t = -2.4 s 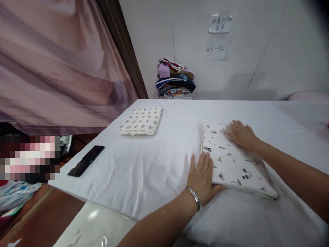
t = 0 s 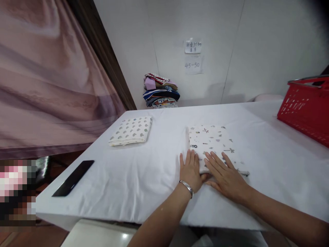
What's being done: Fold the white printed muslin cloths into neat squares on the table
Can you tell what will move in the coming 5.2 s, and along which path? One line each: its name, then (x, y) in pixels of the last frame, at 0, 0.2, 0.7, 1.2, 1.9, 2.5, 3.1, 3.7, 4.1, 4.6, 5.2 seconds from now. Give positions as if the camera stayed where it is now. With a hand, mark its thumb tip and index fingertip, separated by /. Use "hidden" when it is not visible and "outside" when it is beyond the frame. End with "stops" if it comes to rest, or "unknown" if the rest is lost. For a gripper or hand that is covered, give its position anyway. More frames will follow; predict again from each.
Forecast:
white muslin cloth with small mixed prints: (213, 145) (213, 145) (213, 145) (214, 148) (229, 154) (235, 151) (235, 149) (212, 149) (211, 152) stops
left hand: (207, 172)/(198, 154) (209, 173)/(198, 154) (209, 173)/(197, 154) (210, 173)/(198, 155) (249, 218)/(239, 188) (217, 169)/(212, 149) (199, 140)/(196, 135) (179, 154)/(176, 150) (187, 160)/(185, 153) (198, 165)/(199, 164) (189, 167)/(192, 163)
right hand: (207, 181)/(203, 162) (210, 181)/(205, 162) (213, 184)/(209, 165) (235, 166)/(236, 151) (259, 151)/(255, 145) (231, 188)/(226, 170) (232, 189)/(226, 170) (235, 180)/(225, 169) (236, 180)/(227, 169) (227, 171)/(221, 169) (232, 178)/(223, 170)

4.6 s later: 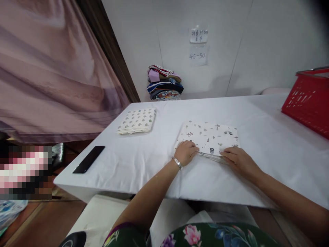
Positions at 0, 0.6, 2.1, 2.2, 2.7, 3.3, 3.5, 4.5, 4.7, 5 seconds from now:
left hand: (198, 152)/(199, 151) (190, 153)/(193, 150) (189, 147)/(183, 138) (190, 149)/(184, 139) (199, 143)/(193, 135) (190, 141)/(180, 134) (188, 140)/(178, 136) (185, 146)/(180, 139) (185, 146)/(180, 137) (210, 162)/(208, 145)
right hand: (224, 157)/(219, 155) (229, 163)/(220, 157) (237, 142)/(237, 133) (237, 141)/(236, 133) (221, 139)/(224, 132) (234, 145)/(240, 135) (234, 141)/(240, 134) (241, 143)/(245, 141) (242, 144)/(243, 141) (243, 142)/(243, 138)

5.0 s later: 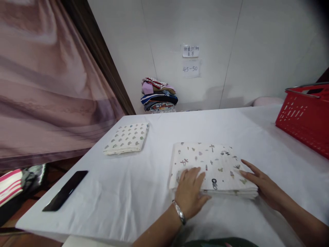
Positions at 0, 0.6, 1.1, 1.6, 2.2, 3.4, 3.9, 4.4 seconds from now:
white muslin cloth with small mixed prints: (209, 167) (209, 165) (209, 164) (214, 146) (214, 167) (228, 191) (243, 188) (246, 179)
left hand: (206, 194)/(204, 173) (207, 187)/(217, 173) (211, 186)/(218, 169) (207, 146)/(211, 137) (189, 148)/(191, 151) (227, 174)/(216, 165) (230, 158)/(232, 167) (239, 160)/(238, 167)
right hand: (241, 169)/(240, 160) (241, 163)/(239, 154) (241, 160)/(238, 152) (250, 159)/(247, 151) (242, 157)/(218, 162) (225, 174)/(216, 161) (234, 173)/(224, 166) (243, 178)/(231, 170)

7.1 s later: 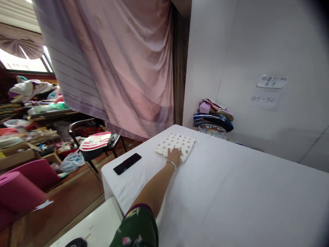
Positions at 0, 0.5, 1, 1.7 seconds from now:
white muslin cloth with grey mouse-head print: (176, 145) (221, 216) (220, 217) (231, 185)
left hand: (178, 159)/(181, 151) outside outside (202, 192)/(202, 184)

